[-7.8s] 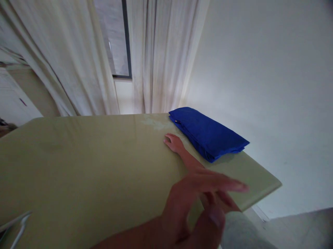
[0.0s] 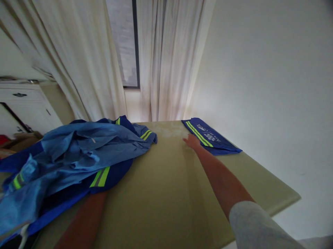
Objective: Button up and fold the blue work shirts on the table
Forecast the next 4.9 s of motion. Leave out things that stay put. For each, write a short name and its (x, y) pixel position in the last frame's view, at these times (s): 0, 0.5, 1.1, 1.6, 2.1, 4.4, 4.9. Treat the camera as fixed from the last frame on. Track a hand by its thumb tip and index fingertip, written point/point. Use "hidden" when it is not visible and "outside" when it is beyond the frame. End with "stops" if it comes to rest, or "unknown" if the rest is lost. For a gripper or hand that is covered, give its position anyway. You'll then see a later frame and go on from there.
dark blue work shirt: (107, 178) (107, 178) (107, 178) (107, 178) (86, 169) hidden (90, 175)
light blue work shirt: (73, 152) (73, 152) (73, 152) (73, 152) (72, 145) stops
navy short-sleeved work shirt with logos: (211, 136) (211, 137) (209, 149) (197, 186) (197, 180) (205, 193) (178, 175)
right hand: (184, 140)/(186, 138) (205, 146)/(207, 146) (194, 161)/(194, 161) (173, 211)/(173, 205) (180, 197)/(176, 189) outside (189, 167)/(188, 158)

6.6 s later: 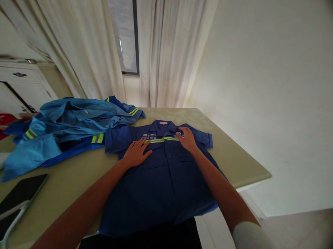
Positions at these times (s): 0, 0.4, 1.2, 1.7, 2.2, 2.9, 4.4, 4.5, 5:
navy short-sleeved work shirt with logos: (162, 171) (162, 171) (160, 161) (162, 158) (159, 158) (159, 158) (159, 160) (160, 162) (159, 165)
left hand: (151, 151)/(150, 141) (145, 151)/(142, 140) (134, 127)/(136, 124) (112, 123)/(111, 121) (145, 136)/(143, 130) (143, 133)/(140, 128) (161, 135)/(164, 136) (161, 138)/(164, 137) (165, 140)/(165, 143)
right hand: (177, 132)/(178, 128) (167, 138)/(166, 133) (165, 134)/(166, 130) (166, 133)/(166, 130) (163, 129)/(164, 126) (160, 145)/(161, 143) (164, 141)/(165, 141) (165, 140)/(164, 139) (161, 158)/(163, 155)

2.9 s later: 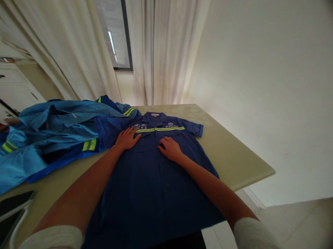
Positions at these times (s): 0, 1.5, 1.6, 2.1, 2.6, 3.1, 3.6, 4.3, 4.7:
navy short-sleeved work shirt with logos: (153, 168) (158, 165) (159, 167) (158, 173) (156, 178) (154, 180) (153, 179) (153, 178) (153, 177)
left hand: (140, 135)/(137, 129) (159, 137)/(162, 137) (160, 139)/(162, 138) (163, 142)/(163, 144) (160, 151)/(159, 158) (169, 156)/(165, 161) (171, 159)/(167, 164) (170, 160)/(164, 168) (174, 160)/(170, 166)
right hand: (158, 147)/(160, 145) (162, 142)/(164, 143) (163, 141)/(163, 140) (160, 162)/(162, 158) (162, 159)/(162, 159) (178, 145)/(177, 148) (169, 179)/(168, 178) (167, 180)/(167, 180) (170, 175)/(172, 179)

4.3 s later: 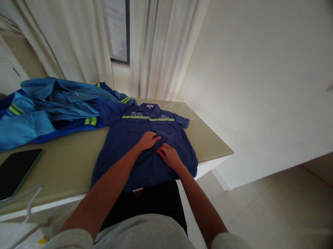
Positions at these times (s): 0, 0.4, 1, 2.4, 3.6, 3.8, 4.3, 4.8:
left hand: (161, 138)/(156, 143) (164, 137)/(160, 142) (163, 133)/(158, 138) (171, 155)/(169, 153) (172, 156)/(170, 153) stops

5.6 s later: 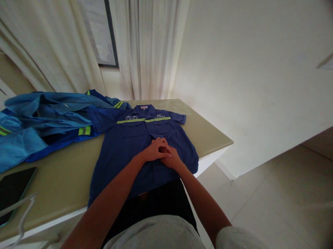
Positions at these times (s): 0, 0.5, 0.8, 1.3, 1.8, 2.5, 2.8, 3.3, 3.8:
left hand: (173, 156)/(170, 154) (170, 147)/(167, 148) (142, 133)/(140, 129) (136, 140)/(131, 133) (144, 137)/(141, 133) (149, 127)/(147, 129) (149, 130)/(149, 129) stops
right hand: (159, 154)/(155, 148) (157, 152)/(157, 150) (154, 143)/(158, 140) (156, 135)/(155, 130) (150, 133)/(153, 129) (150, 128)/(149, 127) (151, 126)/(151, 127) (153, 128)/(149, 127) (153, 126)/(154, 128)

